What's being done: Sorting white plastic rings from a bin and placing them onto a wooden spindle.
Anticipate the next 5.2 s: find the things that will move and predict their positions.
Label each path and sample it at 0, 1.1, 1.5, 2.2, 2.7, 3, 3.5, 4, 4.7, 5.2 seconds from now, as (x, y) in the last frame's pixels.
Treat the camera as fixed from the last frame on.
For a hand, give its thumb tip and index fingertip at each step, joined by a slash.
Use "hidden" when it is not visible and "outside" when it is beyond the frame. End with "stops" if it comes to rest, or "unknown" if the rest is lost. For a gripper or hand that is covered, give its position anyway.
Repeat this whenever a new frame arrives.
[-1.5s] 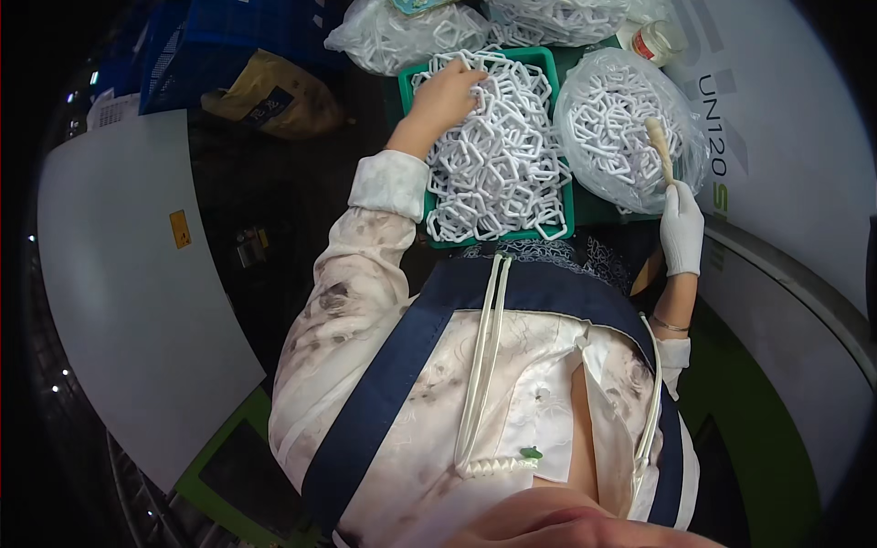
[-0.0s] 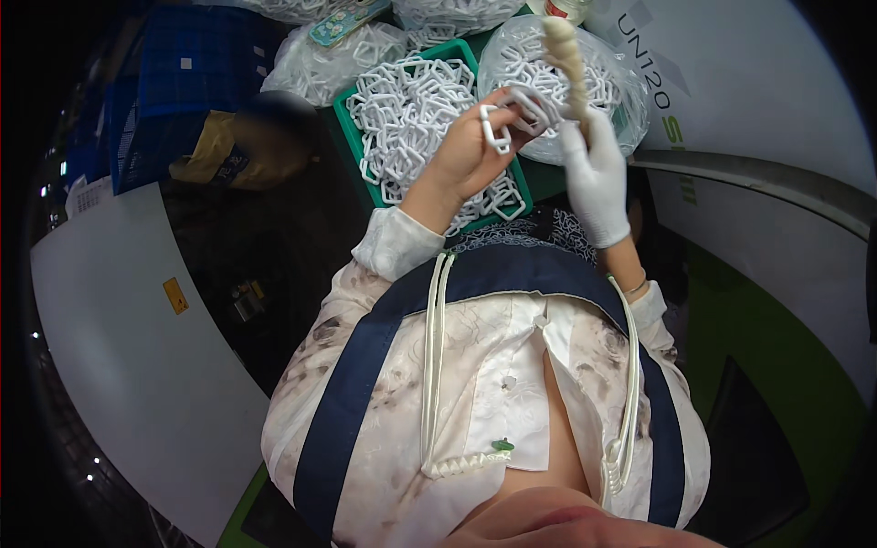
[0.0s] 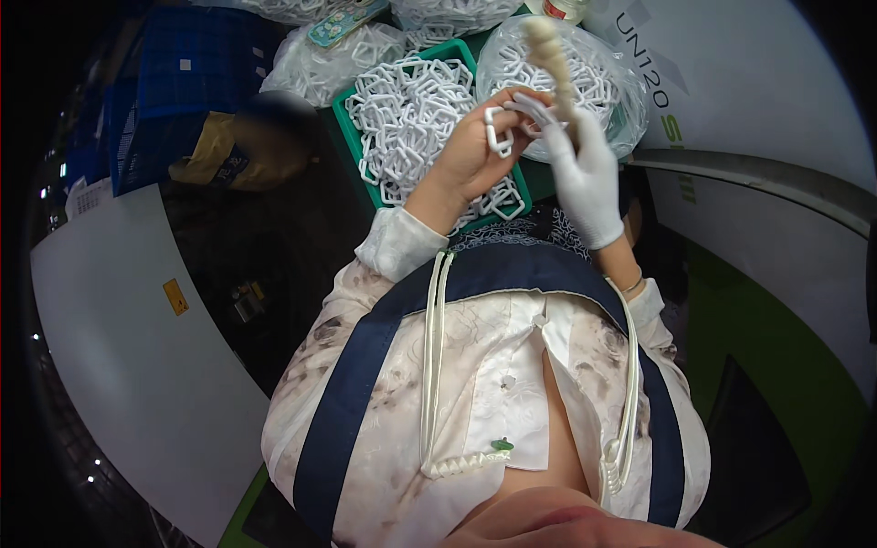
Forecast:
cream wooden spindle tool: (555, 68) (633, 80) (585, 106) (584, 108) (589, 109) (583, 108) (545, 93) (517, 55) (525, 59) (577, 48)
bunch of white plastic rings: hidden hidden hidden hidden (392, 89) (413, 120) (429, 94) (507, 103) (508, 109) (512, 110)
left hand: (512, 99)/(533, 94) (518, 91)/(513, 51) (409, 102)/(396, 74) (446, 109)/(451, 87) (406, 98)/(400, 87) (415, 127)/(413, 119) (424, 103)/(429, 85) (499, 104)/(506, 79) (517, 94)/(534, 85) (514, 98)/(536, 84)
right hand: (555, 132)/(551, 119) (626, 112)/(623, 105) (597, 129)/(597, 131) (610, 135)/(608, 133) (614, 137)/(609, 136) (608, 137)/(603, 135) (568, 132)/(561, 125) (507, 122)/(522, 97) (530, 117)/(529, 111) (553, 102)/(542, 96)

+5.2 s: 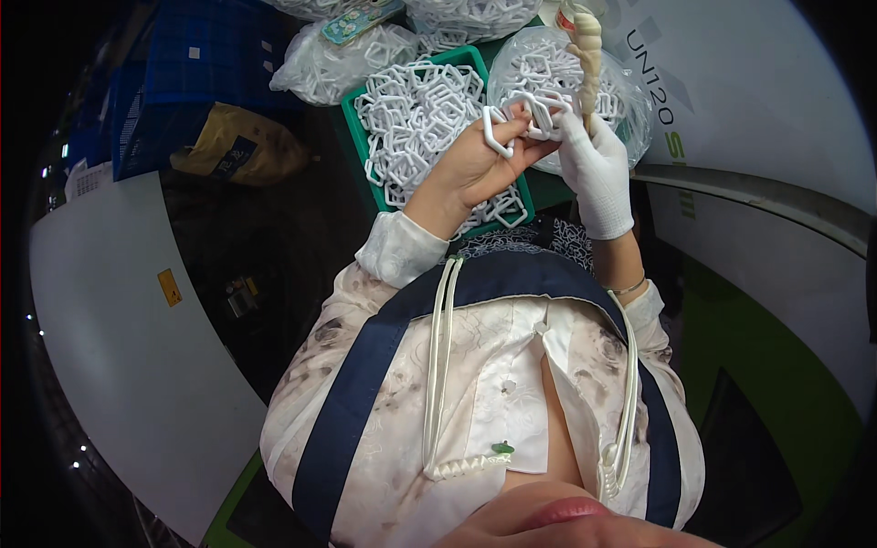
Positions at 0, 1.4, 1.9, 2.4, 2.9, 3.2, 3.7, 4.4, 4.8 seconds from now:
cream wooden spindle tool: (589, 66) (552, 92) (591, 95) (603, 123) (596, 120) (593, 122) stops
bunch of white plastic rings: hidden hidden hidden hidden hidden (427, 109) (456, 96) (457, 85) (447, 85)
left hand: (524, 111)/(546, 99) (502, 94)/(499, 60) (408, 106)/(400, 78) (434, 122)/(433, 97) (442, 126)/(434, 117) (438, 115)/(434, 108) (453, 105)/(443, 92) (449, 106)/(454, 91) (445, 92)/(442, 81)
right hand: (563, 117)/(551, 110) (582, 117)/(584, 123) (608, 114)/(609, 119) (627, 151)/(624, 153) (620, 152)/(617, 151) (619, 153)/(615, 153) (615, 153)/(612, 154) (614, 155)/(611, 155) (618, 160)/(615, 158)

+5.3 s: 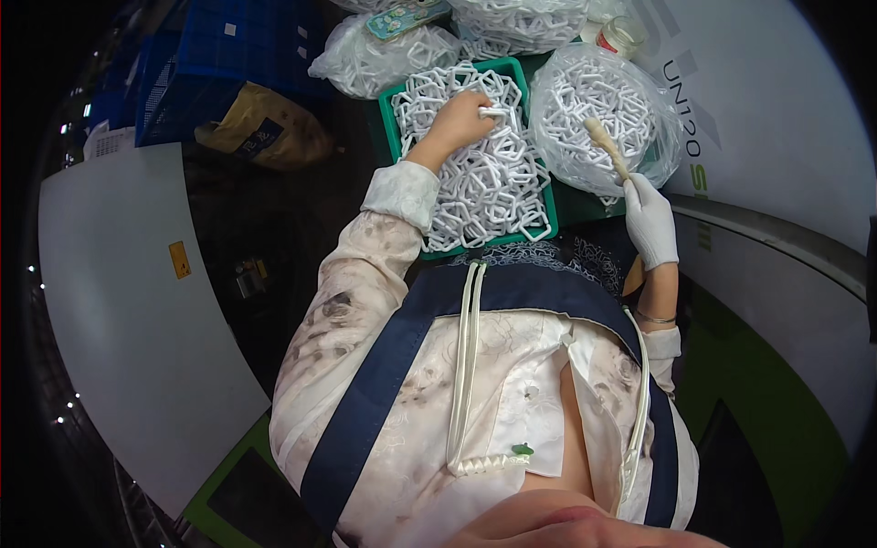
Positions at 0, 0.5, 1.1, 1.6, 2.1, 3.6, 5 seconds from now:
cream wooden spindle tool: (607, 148) (530, 109) (554, 99) (585, 87) (607, 112) (635, 138) (629, 141)
bunch of white plastic rings: (491, 112) (514, 125) (524, 122) (560, 132) (545, 114) hidden hidden
left hand: (489, 120)/(487, 108) (516, 126)/(526, 111) (518, 130)/(536, 118) (555, 126)/(564, 112) (546, 108)/(566, 103) (512, 111)/(508, 84) (479, 108)/(482, 98)
right hand: (629, 182)/(625, 180) (563, 150)/(555, 141) (564, 151)/(567, 148) (561, 149)/(569, 132) (602, 159)/(600, 156) (646, 164)/(642, 165) (646, 173)/(642, 169)

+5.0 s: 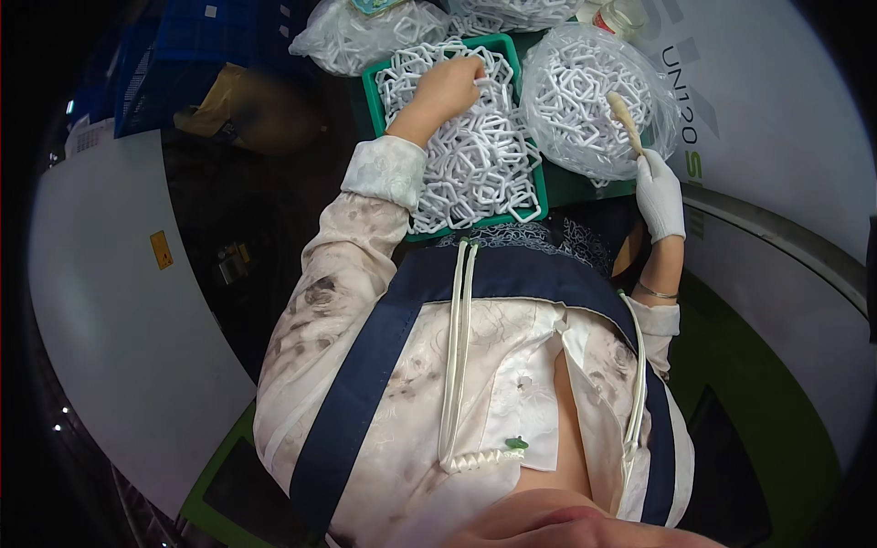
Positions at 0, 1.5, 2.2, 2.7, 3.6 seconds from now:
cream wooden spindle tool: (626, 123) (612, 118) (591, 78) (564, 71) (616, 73)
bunch of white plastic rings: (482, 81) (512, 77) (534, 95) (557, 110) (560, 116)
left hand: (471, 85)/(474, 74) (498, 67)/(502, 55) (527, 76)/(547, 71) (555, 106)/(569, 86) (563, 106)/(586, 100)
right hand: (643, 156)/(639, 152) (631, 153)/(627, 150) (558, 138)/(571, 116) (575, 134)/(582, 114) (587, 127)/(578, 111)

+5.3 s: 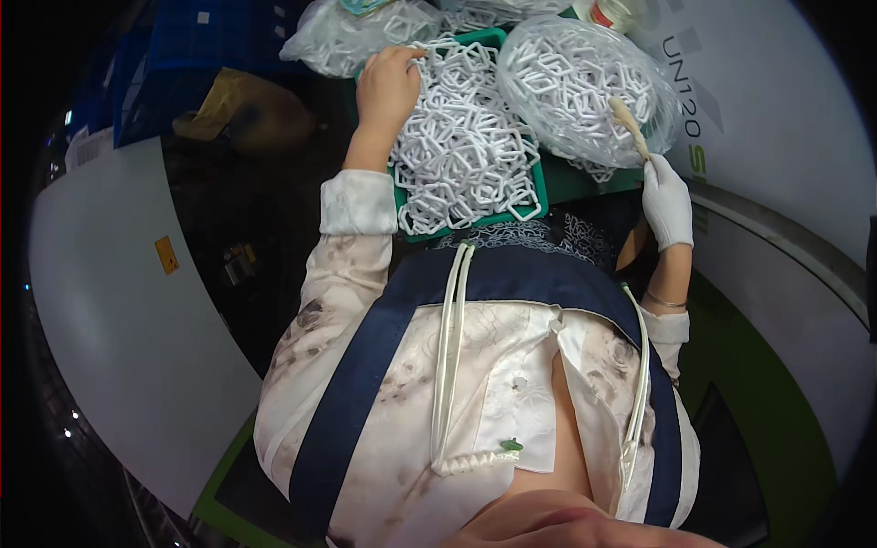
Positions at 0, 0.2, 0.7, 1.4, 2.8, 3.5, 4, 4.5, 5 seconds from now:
cream wooden spindle tool: (630, 127) (618, 121) (619, 124) (624, 124) (612, 126) (599, 91) (578, 79) (592, 76) (637, 76)
bunch of white plastic rings: hidden hidden hidden hidden (434, 71) (518, 97) (553, 133) (551, 122) (559, 122)
left hand: (420, 68)/(427, 54) (428, 66)/(416, 41) (495, 99)/(499, 78) (437, 24)/(439, 24) (430, 79)/(418, 68) (513, 95)/(524, 83) (564, 130)/(572, 117) (566, 99)/(592, 88) (564, 110)/(589, 93)
right hand: (646, 160)/(644, 157) (640, 157)/(636, 152) (641, 159)/(636, 154) (648, 162)/(642, 158) (638, 165)/(633, 158) (588, 146)/(583, 130) (568, 143)/(557, 132) (573, 140)/(574, 124) (603, 128)/(600, 127)

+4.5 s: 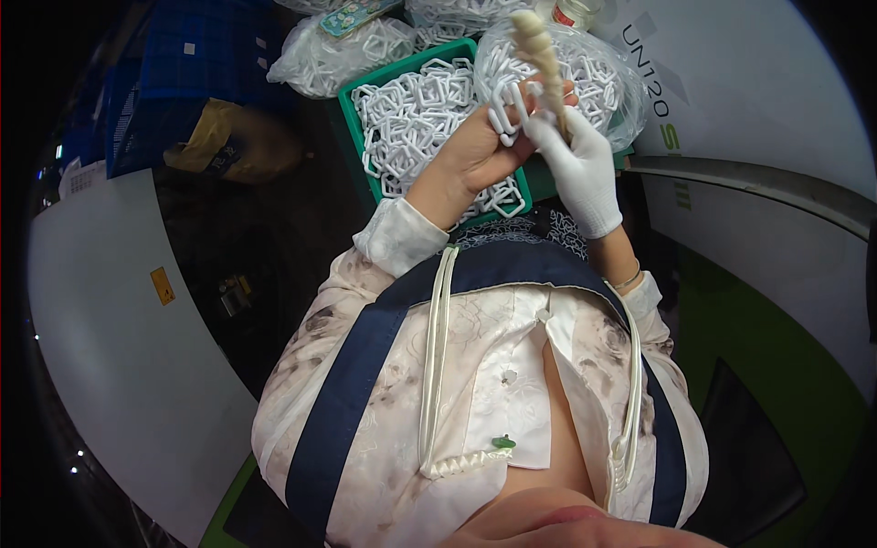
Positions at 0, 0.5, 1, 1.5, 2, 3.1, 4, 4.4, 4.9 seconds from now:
cream wooden spindle tool: (544, 64) (585, 59) (612, 80) (588, 79) (591, 104) (572, 103) (525, 65) (564, 55) (575, 52)
bunch of white plastic rings: hidden hidden hidden hidden hidden (465, 86) (511, 104) (515, 119) (517, 114)
left hand: (523, 90)/(547, 77) (522, 99)/(544, 82) (520, 89)/(524, 51) (505, 123)/(507, 116) (406, 96)/(406, 80) (451, 87)/(453, 79) (512, 109)/(520, 88) (517, 100)/(539, 99) (514, 86)/(539, 77)
right hand: (533, 125)/(532, 111) (559, 110)/(557, 111) (617, 115)/(615, 113) (597, 105)/(598, 114) (609, 136)/(602, 142) (594, 138)/(586, 147) (522, 124)/(527, 110) (552, 109)/(542, 111) (568, 113)/(571, 120)

